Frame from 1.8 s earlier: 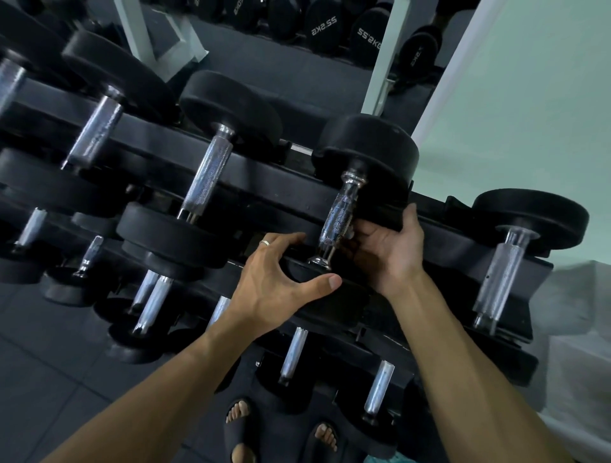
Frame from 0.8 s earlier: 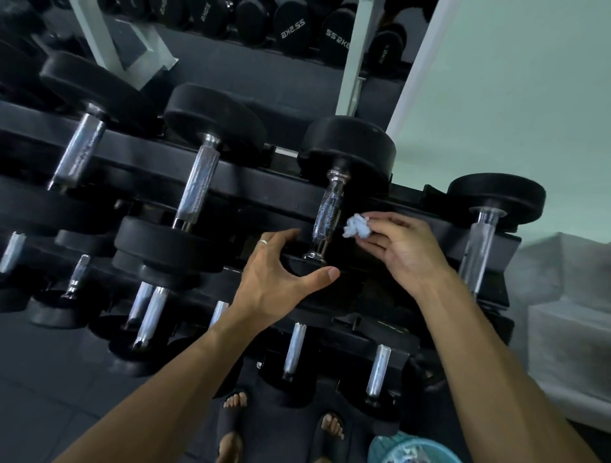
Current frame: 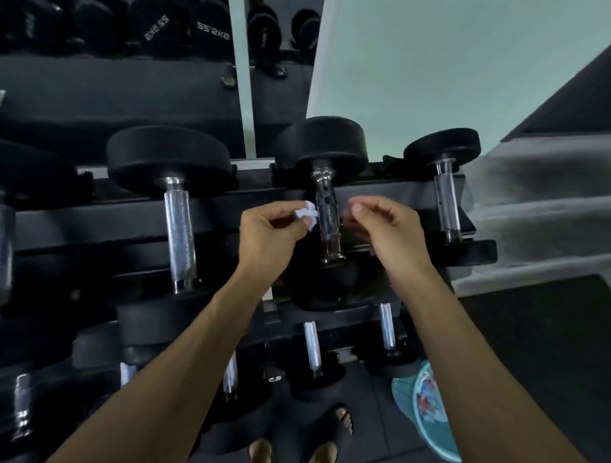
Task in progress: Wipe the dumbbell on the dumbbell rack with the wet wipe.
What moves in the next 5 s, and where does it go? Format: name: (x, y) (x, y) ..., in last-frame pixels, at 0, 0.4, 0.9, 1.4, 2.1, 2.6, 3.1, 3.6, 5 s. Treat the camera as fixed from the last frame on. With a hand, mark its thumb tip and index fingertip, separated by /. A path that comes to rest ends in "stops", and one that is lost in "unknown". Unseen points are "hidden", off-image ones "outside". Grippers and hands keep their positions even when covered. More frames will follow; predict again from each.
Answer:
crumpled pale blue wet wipe: (307, 215) (309, 201) (318, 238) (313, 234) (321, 225) (320, 222) (323, 225) (320, 218) (334, 224)
left hand: (311, 220)/(310, 208) (313, 208)/(312, 201) (318, 247)/(320, 236) (314, 238)/(318, 229) (328, 226)/(321, 217) (327, 225)/(322, 218) (330, 229)/(323, 221) (327, 220)/(322, 213) (332, 223)/(338, 218)
right hand: (354, 210)/(347, 202) (360, 240)/(356, 231) (366, 245)/(355, 245) (365, 244)/(355, 251) (369, 243)/(354, 255) (370, 242)/(355, 258) (370, 243)/(355, 259) (371, 242)/(355, 256) (371, 243)/(361, 262)

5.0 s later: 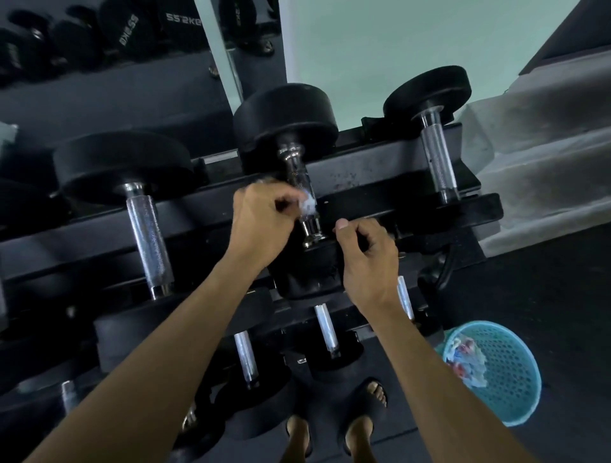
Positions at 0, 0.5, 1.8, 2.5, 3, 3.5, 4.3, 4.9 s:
crumpled pale blue wet wipe: (307, 204) (315, 227) (318, 192) (318, 212) (317, 228) (213, 257) (160, 211) (139, 209)
left hand: (305, 203)/(310, 197) (307, 229)/(314, 227) (321, 184)/(325, 185) (324, 218)/(333, 225) (314, 227)/(323, 223) (207, 256)/(206, 249) (125, 286)/(137, 306) (126, 285)/(132, 306)
right hand: (343, 220)/(337, 242) (343, 220)/(335, 240) (345, 231)/(346, 218) (345, 255)/(366, 221) (342, 253)/(359, 225) (215, 272)/(204, 237) (164, 214)/(155, 207) (147, 209)/(140, 210)

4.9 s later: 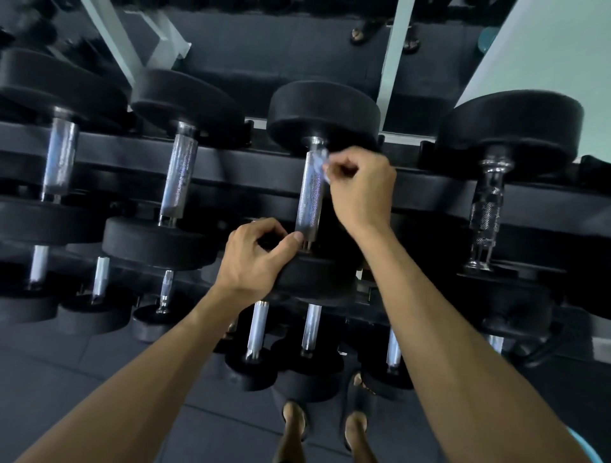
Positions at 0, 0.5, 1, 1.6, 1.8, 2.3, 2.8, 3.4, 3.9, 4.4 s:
crumpled pale blue wet wipe: (323, 164) (326, 163) (321, 218) (327, 207) (322, 229) (327, 205) (334, 157) (324, 226) (328, 212) (329, 208)
left hand: (298, 231)/(288, 249) (297, 229)/(286, 246) (299, 230)/(288, 244) (304, 249)/(283, 241) stops
right hand: (329, 168)/(323, 166) (324, 165)/(325, 160) (317, 222)/(320, 220) (322, 212)/(322, 198) (318, 232)/(319, 227) (322, 210)/(318, 201) (332, 158)/(335, 148) (322, 234)/(320, 225) (325, 219)/(321, 204) (329, 200)/(319, 200)

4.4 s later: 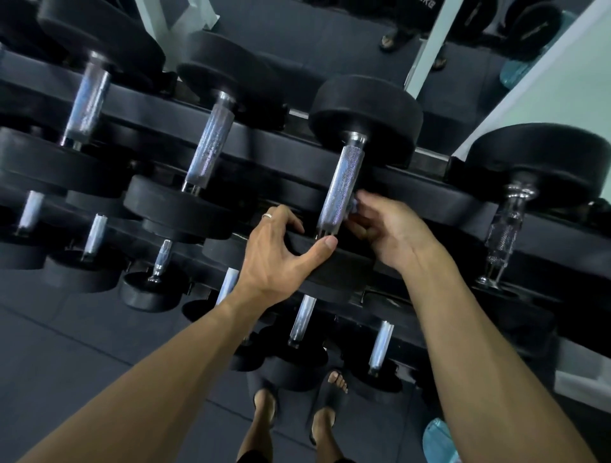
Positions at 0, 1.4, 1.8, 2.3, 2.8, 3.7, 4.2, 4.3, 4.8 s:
crumpled pale blue wet wipe: (352, 204) (339, 149) (319, 208) (344, 226) (338, 216) (321, 220) (328, 203) (323, 223) (330, 186)
left hand: (330, 236)/(300, 235) (331, 237)/(300, 234) (331, 237)/(300, 236) (330, 236)/(300, 236) (342, 247)/(324, 184) (323, 232)/(317, 220) (323, 218)/(322, 206) (317, 233)/(319, 222) (327, 202)/(325, 189)
right hand: (353, 196)/(343, 195) (420, 145)/(339, 155) (387, 165)/(321, 207) (345, 234)/(336, 228) (344, 218)/(342, 205) (372, 246)/(355, 233) (365, 242)/(355, 234) (363, 241)/(355, 234) (358, 238)/(360, 233)

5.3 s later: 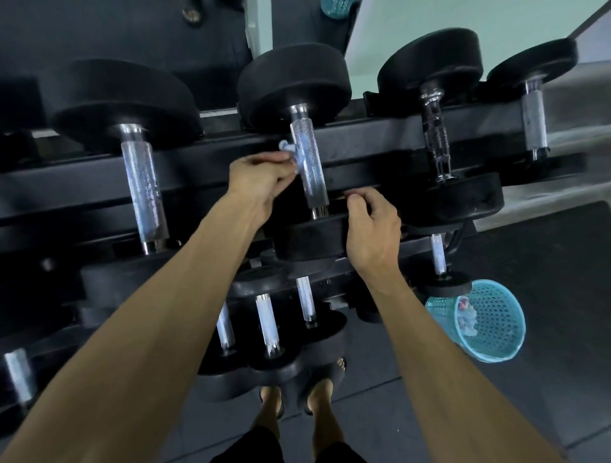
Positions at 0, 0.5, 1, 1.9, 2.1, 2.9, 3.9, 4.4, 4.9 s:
crumpled pale blue wet wipe: (288, 152) (295, 164) (301, 174) (307, 173) (301, 129) (314, 155) (317, 150) (318, 161) (319, 135)
left hand: (296, 171)/(288, 160) (300, 183)/(295, 169) (307, 184)/(298, 176) (317, 172)/(304, 168) (311, 133)/(296, 131) (323, 157)/(307, 153) (312, 145)/(316, 143) (312, 167)/(310, 169) (321, 136)/(306, 119)
right hand: (354, 196)/(338, 195) (357, 198)/(335, 202) (358, 198)/(335, 201) (360, 199)/(338, 200) (360, 198)/(338, 199) (361, 197)/(337, 203) stops

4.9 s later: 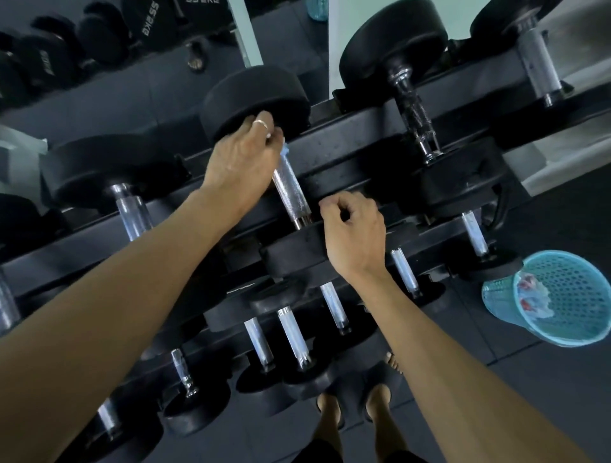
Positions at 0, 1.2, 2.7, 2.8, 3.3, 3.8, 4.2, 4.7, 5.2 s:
crumpled pale blue wet wipe: (284, 149) (305, 190) (192, 274) (186, 269) (169, 233) (143, 201) (143, 207) (131, 204) (139, 237)
left hand: (280, 151)/(272, 136) (300, 186)/(295, 193) (129, 290)/(137, 284) (118, 288)/(121, 283) (125, 286)/(138, 307) (112, 287)/(139, 300) stops
right hand: (328, 202)/(313, 215) (320, 223)/(343, 190) (198, 276)/(187, 265) (190, 271)/(180, 264) (172, 232)/(169, 224) (152, 211)/(146, 205) (150, 211)/(136, 207) (145, 210)/(131, 208) (151, 241)/(141, 243)

